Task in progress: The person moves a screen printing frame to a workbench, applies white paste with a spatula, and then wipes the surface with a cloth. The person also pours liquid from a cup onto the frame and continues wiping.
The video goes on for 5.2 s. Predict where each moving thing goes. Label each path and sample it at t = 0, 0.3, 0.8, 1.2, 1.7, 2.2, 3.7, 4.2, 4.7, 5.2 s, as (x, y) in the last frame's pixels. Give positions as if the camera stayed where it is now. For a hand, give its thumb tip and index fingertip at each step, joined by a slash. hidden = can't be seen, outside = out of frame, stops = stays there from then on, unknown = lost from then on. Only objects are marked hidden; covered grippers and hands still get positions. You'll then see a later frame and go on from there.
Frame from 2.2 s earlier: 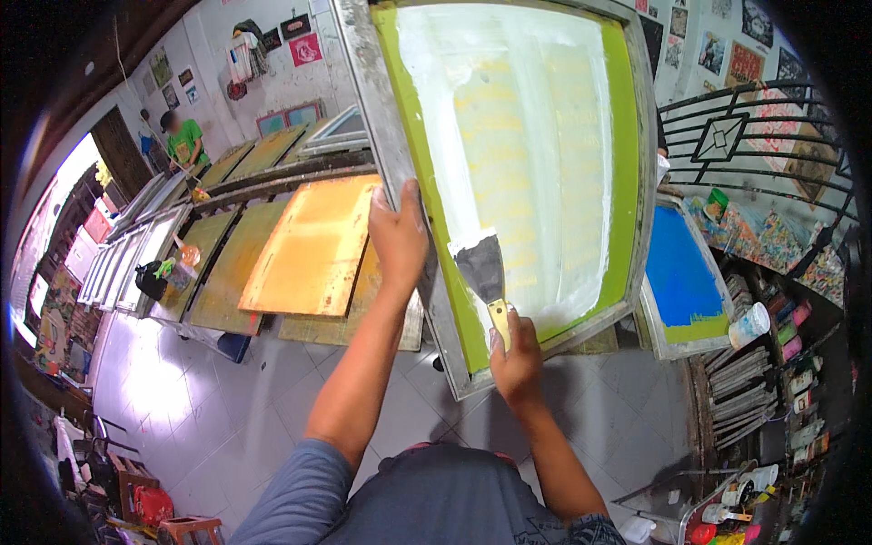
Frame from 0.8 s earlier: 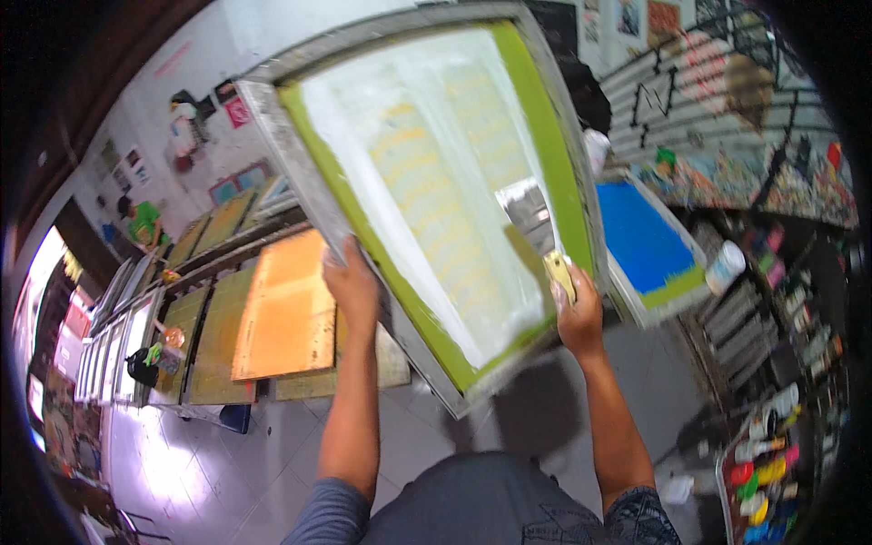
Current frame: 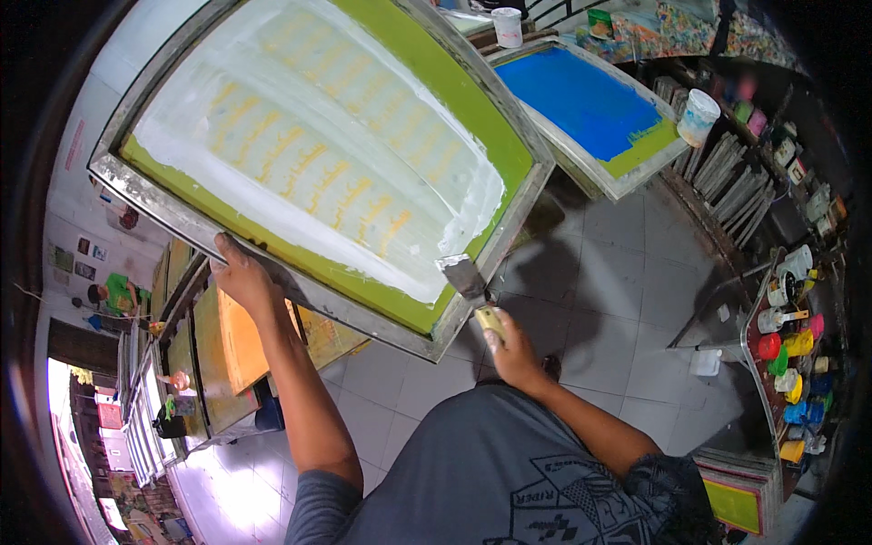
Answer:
green screen printing frame with white paste: (334, 150) (329, 140) (317, 139) (314, 127) (302, 113) (275, 117) (278, 140) (296, 181) (311, 239) (304, 334)
metal spatula with pale yellow handle: (474, 293) (463, 273) (508, 195) (503, 156) (464, 96) (386, 12) outside (485, 45) (513, 117) (419, 169)
left hand: (219, 233)/(227, 231) (215, 238)/(223, 234) (215, 237)/(226, 235) (208, 241)/(217, 235) (203, 247)/(212, 240) (200, 279)/(209, 273) (205, 286)/(208, 277) (221, 305)/(227, 294) (252, 367)/(258, 351) (217, 396)/(232, 391)
right hand: (488, 329)/(495, 307) (460, 310)/(470, 289) (523, 226)/(526, 206) (532, 183)/(526, 159) (502, 126)/(493, 101) (431, 36)/(422, 14) outside (486, 96)/(500, 65) (514, 142)/(515, 131) (436, 208)/(444, 204)

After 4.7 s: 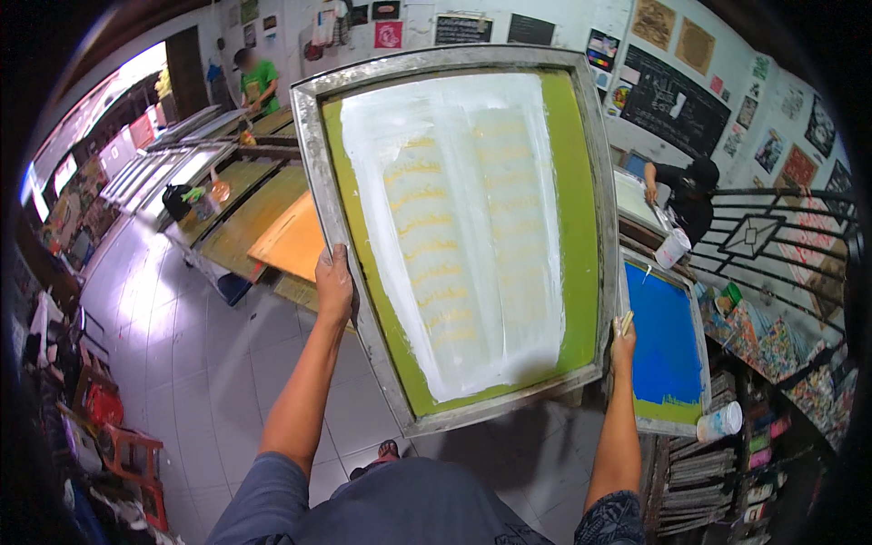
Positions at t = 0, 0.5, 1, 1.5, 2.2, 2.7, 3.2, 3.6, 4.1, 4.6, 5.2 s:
green screen printing frame with white paste: (461, 232) (396, 270) (353, 255) (367, 251) (371, 254) (368, 247) (349, 237) (356, 239) stops
metal spatula with pale yellow handle: (631, 302) (556, 271) (428, 273) (404, 267) (405, 265) (401, 258) (409, 192) (413, 175) (397, 170) (379, 168) (377, 169)
left hand: (339, 243)/(351, 242) (276, 225)/(284, 236) (282, 201)/(277, 209) (306, 188)/(299, 195) (312, 187)/(305, 196) (302, 185)/(298, 190) (258, 232)/(258, 230) (258, 238)/(259, 232) stops
right hand: (616, 317)/(622, 312) (540, 302)/(544, 306) (402, 291)/(414, 296) (378, 277)/(390, 284) (379, 276)/(391, 286) (377, 270)/(391, 278) (414, 204)/(422, 198) (420, 179)/(425, 172) (407, 171)/(409, 166) (388, 169)/(390, 163) (377, 181)/(384, 173)

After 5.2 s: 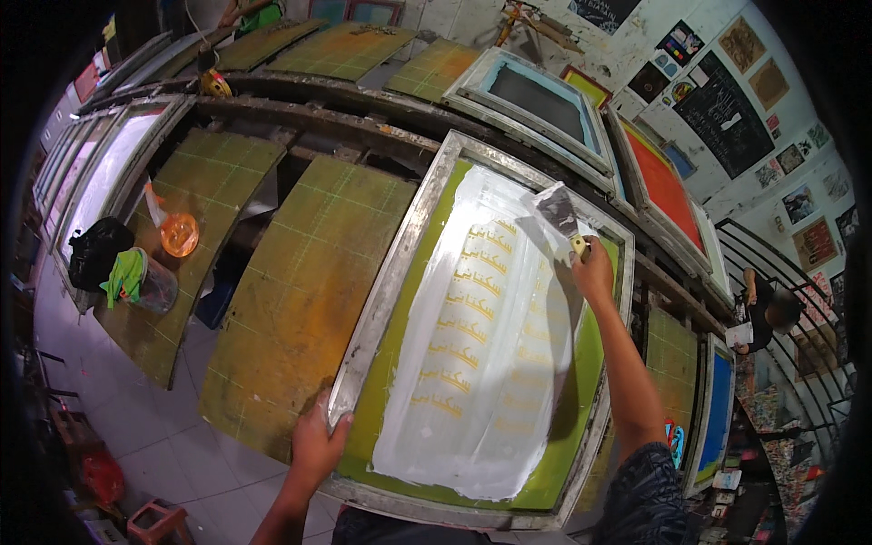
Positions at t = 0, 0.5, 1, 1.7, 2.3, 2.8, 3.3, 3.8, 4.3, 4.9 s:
green screen printing frame with white paste: (488, 327) (491, 327) (491, 326) (488, 328) (491, 331) (498, 328) (558, 349) (558, 349) hidden hidden
metal spatula with pale yellow handle: (567, 222) (578, 222) (561, 211) (551, 201) (538, 190) (616, 273) outside outside outside outside
left hand: (349, 417)/(333, 390) (348, 419)/(332, 389) (349, 420)/(332, 390) (350, 420)/(331, 391) (348, 421)/(327, 392) (352, 408)/(337, 382) (428, 413)/(412, 384) outside outside/(566, 540) outside
right hand: (573, 254)/(583, 239) (586, 253)/(595, 239) (573, 242)/(580, 226) (568, 231)/(574, 214) (557, 222)/(562, 203) (608, 311)/(610, 294) outside outside outside outside

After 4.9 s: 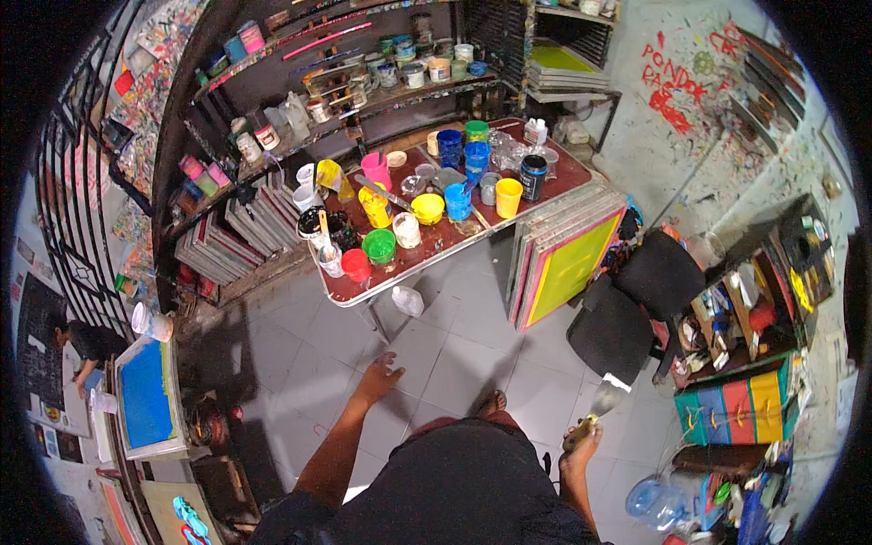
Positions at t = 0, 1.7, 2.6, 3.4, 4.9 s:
metal spatula with pale yellow handle: (599, 409) hidden (586, 177) (530, 132) (555, 134)
clear plastic cup: hidden (424, 177) (458, 136) (495, 113) (510, 114)
left hand: (401, 373)/(392, 357) (431, 185)/(421, 169) (466, 144)/(451, 129) (502, 126)/(486, 101) (519, 127)/(502, 101)
right hand: (593, 422)/(592, 418) (618, 311)/(606, 315) (579, 189)/(587, 188) (535, 146)/(541, 138) (558, 148)/(562, 145)

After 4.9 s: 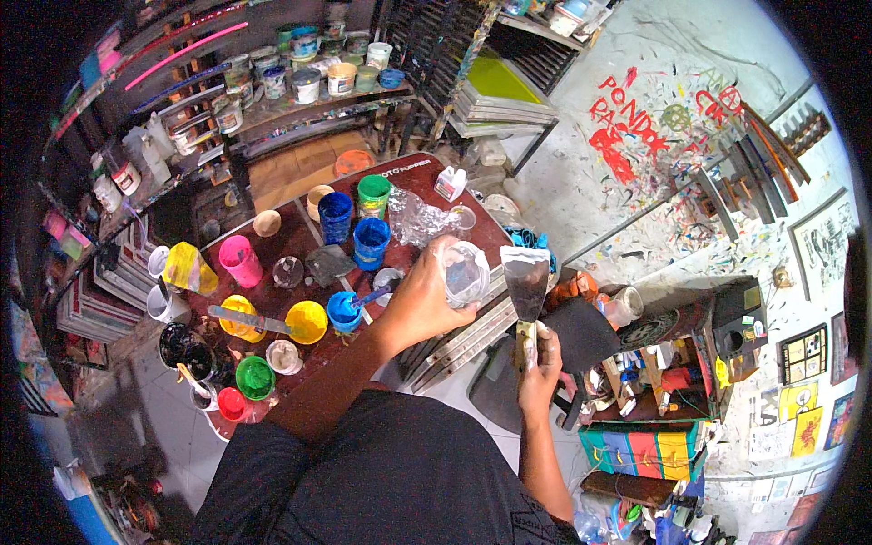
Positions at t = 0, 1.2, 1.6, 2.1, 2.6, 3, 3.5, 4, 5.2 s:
metal spatula with pale yellow handle: (526, 302) (523, 322) (516, 323) (500, 329) (508, 367) (521, 367) (514, 262) (486, 219) hidden
clear plastic cup: (462, 274) (461, 265) (466, 272) (463, 267) (293, 240) (297, 236) (314, 245) (330, 247) hidden
left hand: (472, 305)/(452, 238) (464, 294)/(455, 232) (468, 300)/(461, 237) (464, 294)/(456, 237) (310, 237)/(281, 232) (306, 231)/(288, 230) (327, 256)/(312, 239) (362, 455)/(346, 456) outside
right hand: (526, 341)/(533, 325) (538, 345)/(508, 342) (528, 348)/(500, 345) (513, 338)/(498, 342) (516, 373)/(504, 374) (505, 387)/(512, 382) (514, 283)/(524, 275) (489, 237)/(497, 228) outside

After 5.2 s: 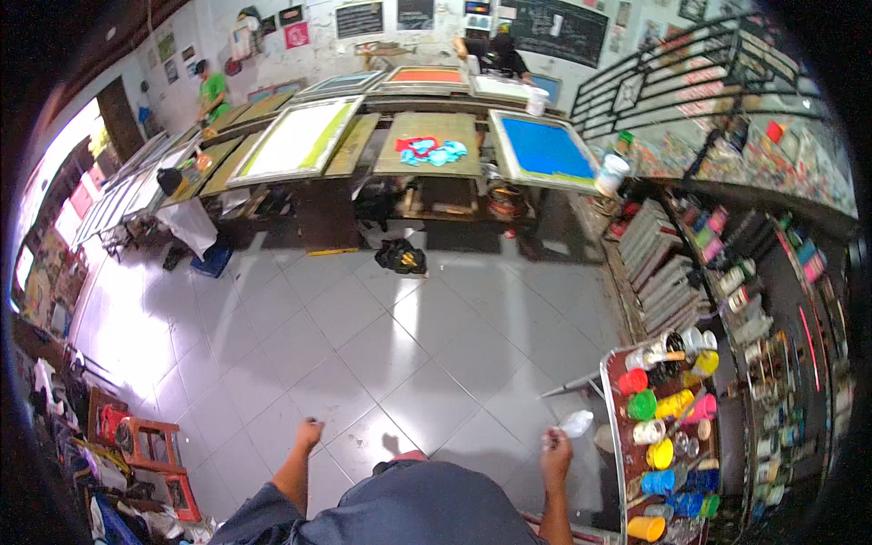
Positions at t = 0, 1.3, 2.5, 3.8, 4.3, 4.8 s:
green and teal cloth: (189, 173) (189, 173) (189, 173) (165, 166) (187, 187) (208, 184)
left hand: (320, 426)/(312, 424) (283, 357)/(286, 364) (205, 248)/(202, 254) (162, 164)/(163, 165) (182, 171)/(183, 174) (195, 167)/(198, 169)
right hand: (541, 438)/(544, 429) (386, 142)/(393, 143) (354, 123)/(361, 119) (216, 174)/(219, 169) (183, 172)/(188, 168) (204, 167)/(205, 168)

